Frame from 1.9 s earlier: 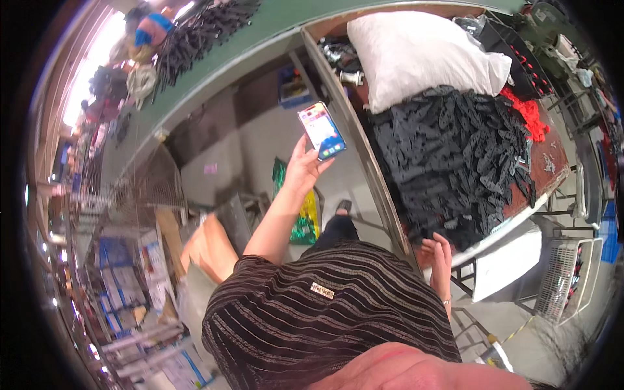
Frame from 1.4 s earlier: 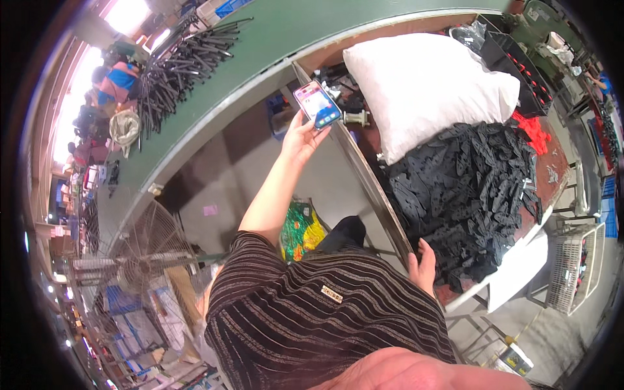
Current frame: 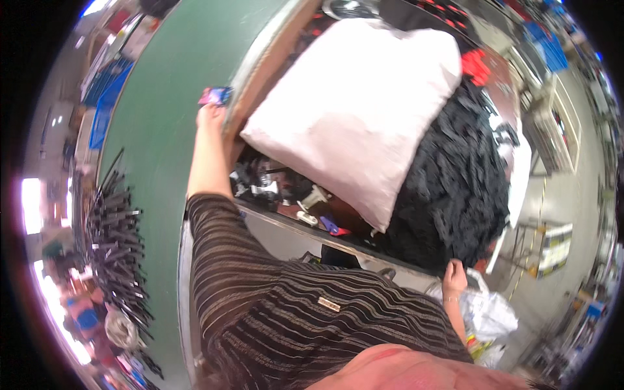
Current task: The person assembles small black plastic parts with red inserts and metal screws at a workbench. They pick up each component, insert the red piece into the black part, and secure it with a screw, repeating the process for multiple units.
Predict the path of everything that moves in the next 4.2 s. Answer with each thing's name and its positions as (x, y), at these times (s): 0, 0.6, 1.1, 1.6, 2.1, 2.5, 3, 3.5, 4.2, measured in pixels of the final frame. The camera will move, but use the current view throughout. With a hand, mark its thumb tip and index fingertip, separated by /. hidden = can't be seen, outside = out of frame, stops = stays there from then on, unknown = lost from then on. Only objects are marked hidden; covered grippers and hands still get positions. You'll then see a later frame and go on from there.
smartphone: (215, 97) (232, 92) (232, 92) (232, 92) (232, 92) (232, 92) hidden hidden hidden
black plastic plate: hidden (518, 139) (518, 139) (518, 139) (518, 139) (518, 139) (518, 139) (517, 134) (521, 171)
left hand: (229, 95)/(231, 94) (421, 246)/(422, 234) (462, 270)/(464, 265) (463, 273)/(462, 265) (463, 274)/(461, 268) (462, 281)/(460, 276) (496, 231)/(497, 223) (516, 154)/(511, 148) (518, 172)/(516, 166)
right hand: (453, 268)/(454, 266) (471, 288)/(476, 280) (489, 279)/(490, 275) (501, 250)/(498, 248) (508, 220)/(509, 218) (513, 181)/(515, 181) (516, 143)/(514, 127) (512, 139)/(505, 124) (521, 131)/(521, 121)

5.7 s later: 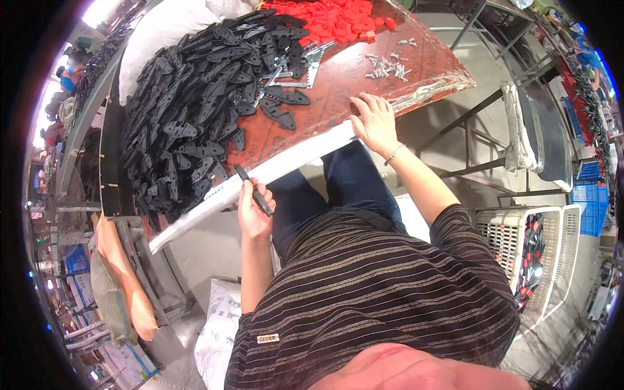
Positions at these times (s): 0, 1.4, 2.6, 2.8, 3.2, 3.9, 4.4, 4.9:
black plastic plate: (253, 191) (285, 132) (284, 126) (282, 124) (282, 129) (278, 142) stops
red plastic insert: hidden hidden hidden hidden (366, 28) (309, 129) (304, 134) (300, 137)
left hand: (245, 181)/(255, 181) (294, 138)/(294, 132) (284, 131)/(286, 126) (285, 130)/(286, 125) (285, 134)/(288, 129) (291, 144)/(285, 135) (291, 146)/(289, 139) (295, 143)/(297, 140)
right hand: (353, 117)/(356, 99) (304, 130)/(303, 125) (346, 45)/(356, 35) (370, 37)/(386, 38) (359, 35)/(360, 32) (311, 133)/(316, 122) (306, 138)/(313, 129) (301, 137)/(306, 126)

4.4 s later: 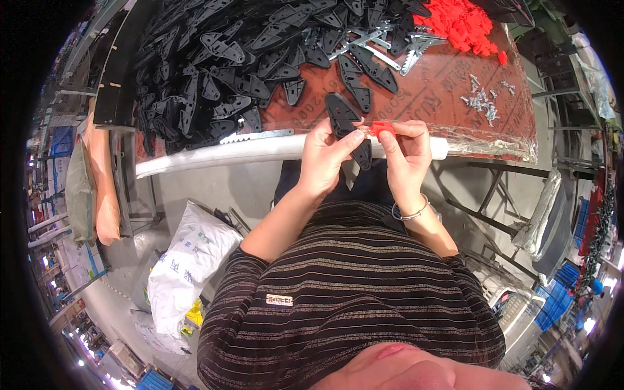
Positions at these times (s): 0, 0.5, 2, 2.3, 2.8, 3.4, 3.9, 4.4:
black plastic plate: (348, 130) (349, 127) (422, 119) (430, 99) stops
black plastic plate: (354, 83) (354, 83) (354, 83) (354, 83) (346, 76) (345, 100) (339, 103) (340, 106)
red plastic insert: (381, 129) (373, 128) (431, 122) (433, 108) stops
small metal spring: hidden hidden hidden hidden hidden hidden (385, 74) (359, 106)
left hand: (359, 133)/(359, 122) (365, 132)/(367, 128) (382, 116)/(376, 96) (362, 88)/(342, 52) (339, 89)/(336, 59) (337, 97)/(343, 94) (344, 118)/(337, 90) (345, 112)/(344, 97)
right hand: (381, 135)/(394, 130) (377, 130)/(386, 120) (424, 88)/(427, 84) (452, 91)/(462, 83) (504, 88)/(502, 79) (471, 67)/(474, 67) (395, 84)/(392, 75) (366, 107)/(363, 102)

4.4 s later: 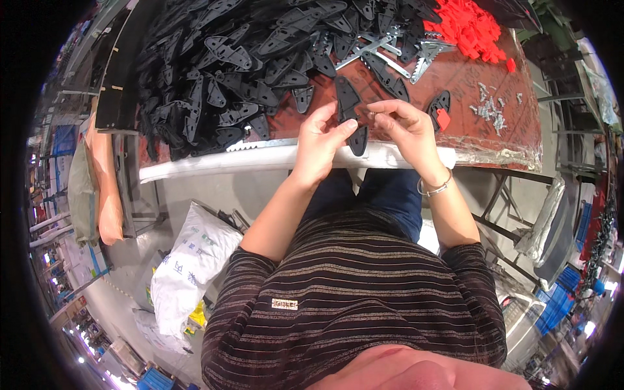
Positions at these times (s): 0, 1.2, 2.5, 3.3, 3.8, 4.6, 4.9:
black plastic plate: (350, 115) (376, 130) (360, 127) (358, 134) (377, 128) (383, 134) (381, 130)
red plastic insert: hidden hidden (395, 135) (392, 139) (390, 142) (397, 153) (398, 151)
small metal spring: (370, 115) (392, 133) (376, 128) hidden hidden hidden hidden
left hand: (355, 122)/(353, 105) (362, 124)/(369, 100) (363, 128)/(359, 110) (369, 138)/(360, 115) (388, 149)/(375, 113) (393, 162)/(384, 121) (390, 158)/(377, 118)
right hand: (376, 117)/(373, 111) (390, 137)/(388, 123) (400, 118)/(400, 104) (378, 134)/(379, 112) (398, 127)/(402, 104) (406, 116)/(387, 93) (420, 114)/(402, 92)

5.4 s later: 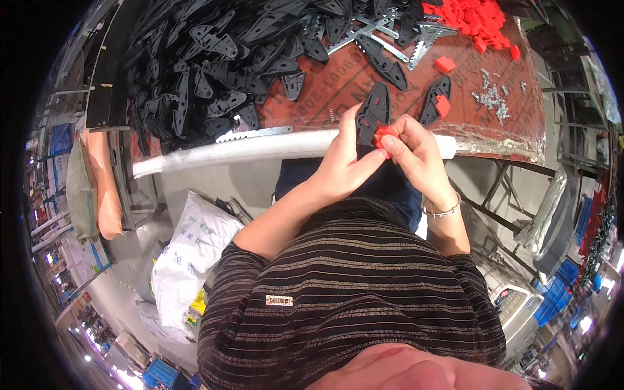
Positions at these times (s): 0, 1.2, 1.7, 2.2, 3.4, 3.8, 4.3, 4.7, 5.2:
black plastic plate: (371, 119) (396, 149) (422, 131) (436, 100) stops
black plastic plate: (382, 62) (382, 62) (382, 62) (382, 62) (349, 63) (348, 102) (370, 95) (371, 101) (358, 100)
red plastic insert: (385, 137) (397, 153) (434, 133) (442, 104) stops
red plastic insert: (445, 64) (445, 64) (445, 64) (445, 64) (445, 64) (445, 64) (445, 64) (445, 64) (433, 60)
small metal spring: (331, 115) (331, 115) (331, 115) hidden hidden hidden (379, 97) (380, 103) (371, 103)
left hand: (382, 148)/(370, 103) (406, 173)/(392, 122) (382, 148)/(378, 119) (341, 111)/(339, 99) (305, 50)/(367, 60) (329, 72)/(365, 92) (364, 106)/(367, 94) (375, 118)/(373, 106) (362, 106)/(360, 98)
right hand: (384, 140)/(390, 144) (415, 107)/(406, 116) (442, 98)/(447, 86) (412, 85)/(417, 73) (372, 90)/(374, 87) (373, 123)/(375, 118) (384, 104)/(387, 104) (378, 109)/(382, 110) (439, 62)/(449, 55)

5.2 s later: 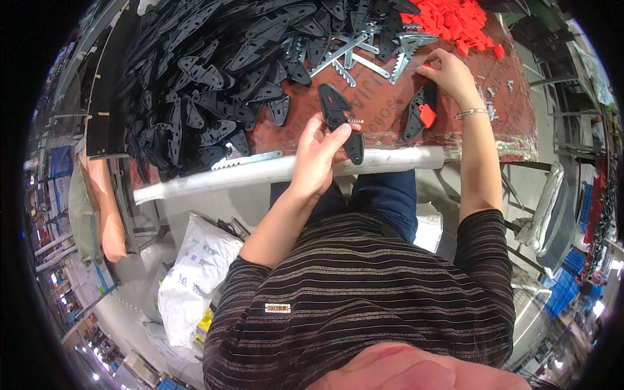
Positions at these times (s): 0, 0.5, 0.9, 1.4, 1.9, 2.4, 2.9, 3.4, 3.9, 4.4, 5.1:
black plastic plate: (340, 122) (325, 120) (324, 118) (328, 119) (330, 120) (328, 121) (327, 121) (325, 120) (322, 122) (318, 124) (316, 123)
red plastic insert: (414, 70) (403, 68) (411, 67) (410, 68) (410, 68) (410, 68) (410, 68) (410, 68) (410, 68) (410, 68) (351, 125)
small metal spring: (356, 121) (339, 115) (340, 115) (348, 116) (349, 116) (347, 116) (345, 117) (339, 118) (336, 121) stops
left hand: (345, 126)/(343, 118) (328, 118)/(327, 110) (329, 118)/(328, 111) (336, 118)/(332, 110) (336, 119)/(333, 111) (332, 120)/(331, 111) (332, 120)/(331, 112) (327, 119)/(327, 112) stops
right hand: (422, 71)/(432, 63) (409, 59)/(410, 51) (410, 67)/(419, 55) unknown

